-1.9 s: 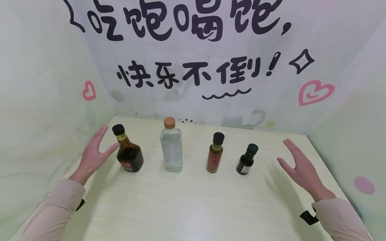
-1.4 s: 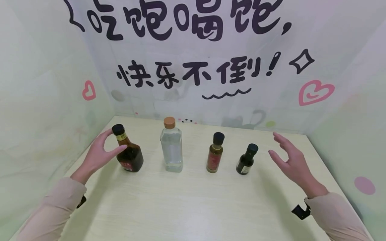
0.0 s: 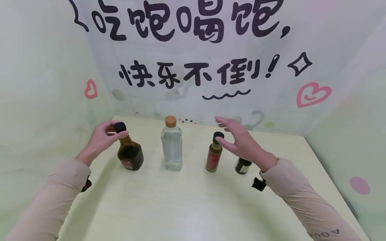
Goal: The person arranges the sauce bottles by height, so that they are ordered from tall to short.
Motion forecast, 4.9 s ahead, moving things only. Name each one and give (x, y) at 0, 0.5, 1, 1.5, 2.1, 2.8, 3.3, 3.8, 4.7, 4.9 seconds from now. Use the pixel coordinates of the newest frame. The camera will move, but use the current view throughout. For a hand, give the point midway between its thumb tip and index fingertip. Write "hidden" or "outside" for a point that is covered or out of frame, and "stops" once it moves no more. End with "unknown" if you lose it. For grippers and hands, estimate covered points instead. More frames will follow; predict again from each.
right hand: (217, 129) (197, 126) (178, 127) (171, 123) (169, 126) (168, 128) (168, 128) (165, 127) (166, 126) (165, 123)

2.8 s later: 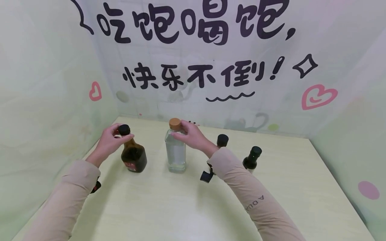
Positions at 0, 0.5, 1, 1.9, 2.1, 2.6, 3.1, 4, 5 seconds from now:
clear bottle with orange cap: (176, 148) (176, 148) (176, 147) (176, 147) (175, 144) (172, 136) (164, 126) stops
right hand: (172, 130) (172, 130) (169, 129) (170, 128) (169, 125) (167, 115) (158, 105) stops

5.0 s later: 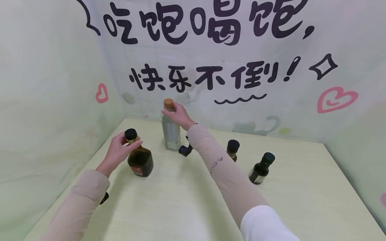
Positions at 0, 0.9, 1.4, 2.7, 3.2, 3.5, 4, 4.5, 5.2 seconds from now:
right hand: (163, 107) (164, 109) (165, 108) (171, 102) (211, 113) (239, 119) (270, 135) (270, 155) (264, 162)

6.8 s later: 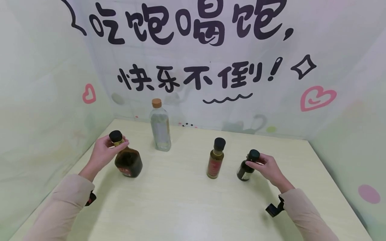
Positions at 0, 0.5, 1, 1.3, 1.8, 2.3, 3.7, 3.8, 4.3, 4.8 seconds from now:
wide dark sauce bottle with gold neck: (127, 158) (128, 159) (142, 162) (154, 162) (175, 151) (185, 140) (191, 138) stops
left hand: (125, 142) (127, 143) (142, 144) (156, 143) (180, 133) (189, 124) (195, 123) stops

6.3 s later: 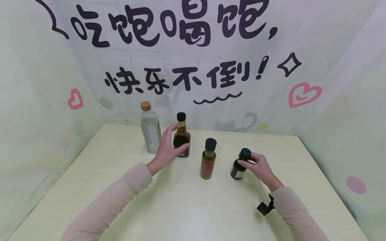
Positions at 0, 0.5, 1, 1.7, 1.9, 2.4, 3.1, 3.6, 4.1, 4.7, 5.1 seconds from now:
slim bottle with red label: (208, 161) (208, 161) (208, 161) (208, 161) (208, 160) (208, 160) (210, 158) (211, 148) (211, 143) (210, 140) (209, 140)
left hand: (183, 133) (200, 145) (213, 151) (215, 152) (214, 152) (214, 151) (218, 149) (218, 138) (218, 132) (216, 130) (215, 130)

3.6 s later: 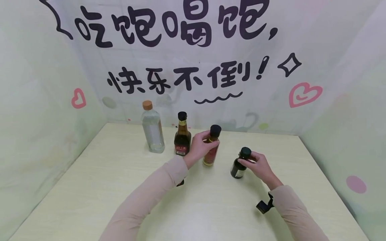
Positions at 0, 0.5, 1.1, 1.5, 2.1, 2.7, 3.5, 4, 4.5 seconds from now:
slim bottle with red label: (212, 147) (212, 142) (210, 139) stops
small dark bottle with white label: (240, 164) (240, 164) (240, 164) (240, 164) (240, 165) (239, 165) (237, 153) (234, 146) (232, 143)
left hand: (219, 137) (219, 131) (217, 129) (215, 129) (216, 129) (216, 129) (215, 129) (215, 128) (212, 129)

